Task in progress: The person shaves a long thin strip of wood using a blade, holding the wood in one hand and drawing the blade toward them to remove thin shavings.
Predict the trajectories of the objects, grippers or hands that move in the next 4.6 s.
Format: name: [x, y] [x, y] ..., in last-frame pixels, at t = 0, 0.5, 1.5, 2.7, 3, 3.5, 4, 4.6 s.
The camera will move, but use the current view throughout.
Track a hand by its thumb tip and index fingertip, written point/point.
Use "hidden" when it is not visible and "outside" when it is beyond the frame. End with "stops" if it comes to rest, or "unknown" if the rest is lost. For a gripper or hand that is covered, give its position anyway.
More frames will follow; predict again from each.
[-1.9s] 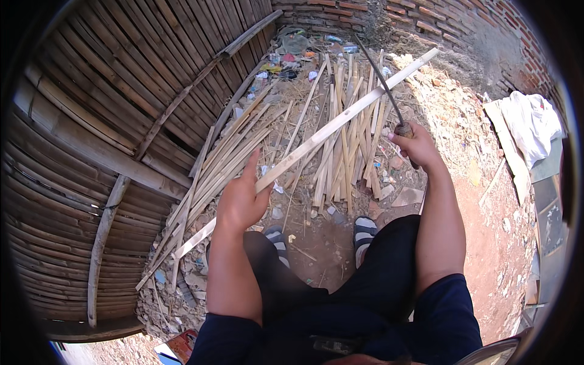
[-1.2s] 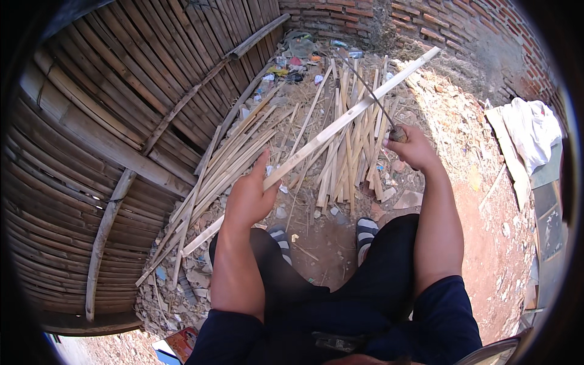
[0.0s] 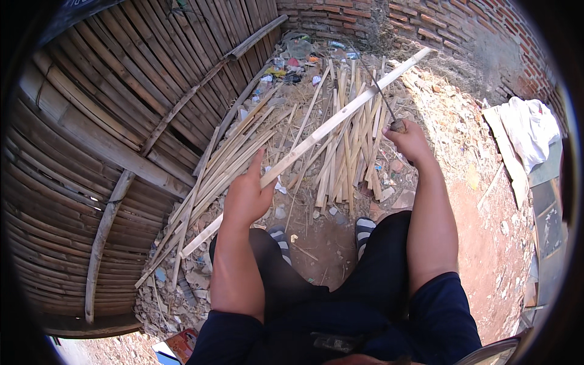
long pale wood strip: [306, 145] [314, 144] [316, 147] [297, 164] [301, 164] [318, 148] [323, 139] [320, 139]
machete with wooden handle: [381, 93] [309, 153] [364, 106] [382, 107] [332, 148] [314, 156] stops
left hand: [273, 181]/[258, 149] [277, 183]/[264, 152] [295, 186]/[279, 160] [283, 180]/[277, 156] [283, 182]/[278, 157] [282, 180]/[272, 147] [282, 177]/[267, 145] [282, 179]/[271, 153]
right hand: [380, 133]/[388, 133] [353, 171]/[359, 156] [377, 150]/[385, 140] [392, 145]/[398, 143] [369, 174]/[373, 163] [358, 177]/[365, 164] [354, 179]/[362, 167] [355, 182]/[362, 169]

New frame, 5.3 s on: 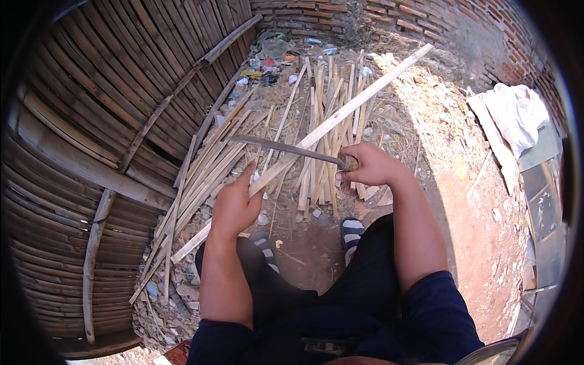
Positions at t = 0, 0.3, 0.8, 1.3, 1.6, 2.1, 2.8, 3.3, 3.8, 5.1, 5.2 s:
long pale wood strip: [303, 145] [297, 148] [292, 149] [300, 142] [303, 142] [297, 148] [294, 145] [291, 142] [297, 142] [300, 143] [293, 144]
machete with wooden handle: [297, 151] [333, 114] [355, 94] [310, 126] [319, 120] [359, 94] [349, 101] [364, 95] [305, 137] [300, 142] [345, 96]
left hand: [261, 192]/[250, 165] [258, 190]/[248, 163] [255, 189]/[243, 163] [261, 190]/[251, 165] [265, 188]/[255, 165] [261, 190]/[251, 169] [257, 188]/[247, 166] [252, 189]/[238, 162] [257, 190]/[241, 161] [260, 192]/[246, 166] [257, 189]/[243, 161]
right hand: [338, 177]/[345, 164] [355, 155]/[362, 146] [361, 142]/[368, 138] [343, 163]/[350, 152] [346, 162]/[354, 149] [366, 138]/[374, 132] [364, 149]/[373, 143] [367, 140]/[374, 132] [346, 169]/[348, 154] [342, 172]/[345, 159] [360, 140]/[366, 133]

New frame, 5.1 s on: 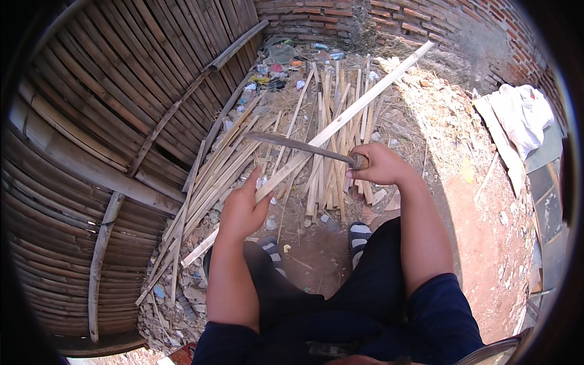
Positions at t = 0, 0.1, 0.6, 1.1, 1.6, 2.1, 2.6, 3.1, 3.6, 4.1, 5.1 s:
machete with wooden handle: [308, 148] [352, 101] [295, 169] [319, 139] [367, 100] [350, 106] [298, 164] [295, 169] [323, 134] [354, 108] [305, 153]
left hand: [269, 197]/[255, 171] [266, 194]/[252, 166] [269, 198]/[257, 173] [272, 195]/[261, 169] [270, 195]/[259, 166] [264, 191]/[245, 160] [271, 195]/[257, 164] stops
right hand: [350, 177]/[353, 164] [368, 146]/[374, 139] [342, 183]/[348, 171] [357, 173]/[362, 161] [385, 149]/[391, 143] [369, 153]/[375, 148] [345, 182]/[350, 167] [344, 190]/[347, 175] [353, 170]/[359, 156] [365, 153]/[371, 145] [349, 179]/[355, 168]

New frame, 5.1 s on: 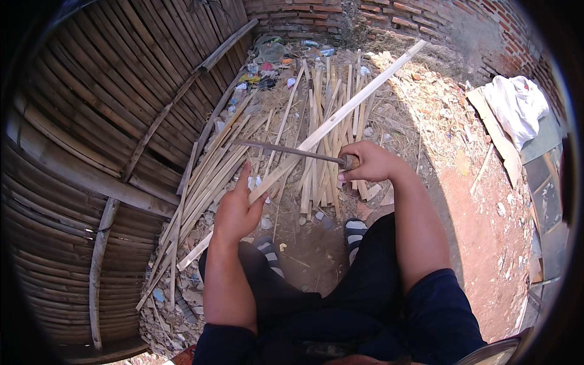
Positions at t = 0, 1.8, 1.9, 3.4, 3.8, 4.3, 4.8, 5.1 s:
machete with wooden handle: [296, 151] [293, 157] [287, 166] [285, 171] [351, 101] [375, 93] [301, 149] [336, 108]
right hand: [340, 176]/[347, 164] [339, 176]/[345, 162] [336, 180]/[342, 165] [337, 181]/[343, 166] [366, 145]/[374, 133] [371, 135]/[379, 130] [341, 171]/[346, 157] [360, 153]/[367, 143]

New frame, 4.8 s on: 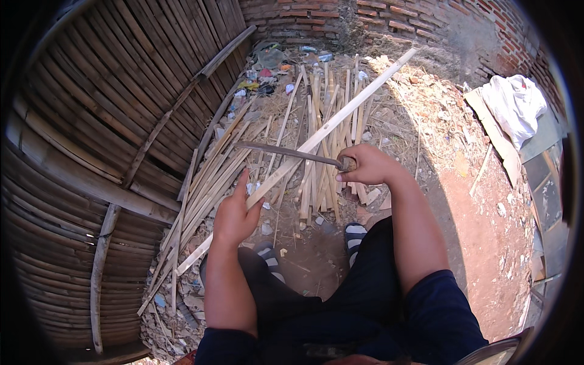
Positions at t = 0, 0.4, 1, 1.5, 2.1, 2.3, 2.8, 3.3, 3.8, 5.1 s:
machete with wooden handle: [300, 155] [335, 114] [340, 112] [357, 101] [351, 102] [335, 114] [364, 101] [299, 156] [295, 168] [316, 139]
right hand: [340, 176]/[345, 162] [359, 158]/[366, 148] [361, 157]/[365, 144] [367, 147]/[374, 138] [364, 151]/[370, 141] [362, 157]/[367, 145] [371, 144]/[378, 137] [345, 176]/[348, 163] [343, 186]/[346, 170] [351, 172]/[354, 157]

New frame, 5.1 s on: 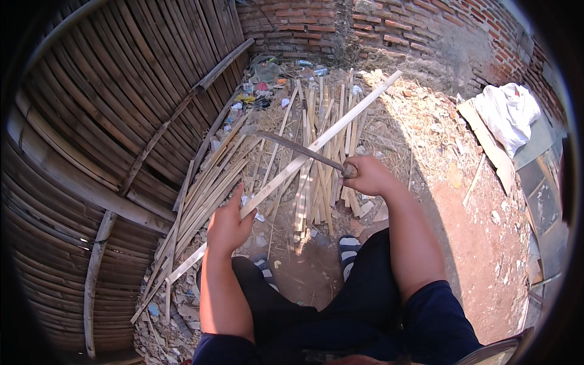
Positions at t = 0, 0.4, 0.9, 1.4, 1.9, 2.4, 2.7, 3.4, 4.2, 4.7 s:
machete with wooden handle: [308, 153] [338, 117] [298, 164] [285, 186] [328, 133] [345, 115] [288, 175] [293, 172] [279, 183] [288, 179]
right hand: [342, 185]/[346, 171] [356, 166]/[362, 157] [341, 187]/[342, 172] [332, 202]/[333, 186] [351, 173]/[356, 161] [356, 159]/[363, 149] [331, 197]/[333, 182] [334, 194]/[338, 179] [328, 196]/[333, 183] [330, 197]/[333, 182]

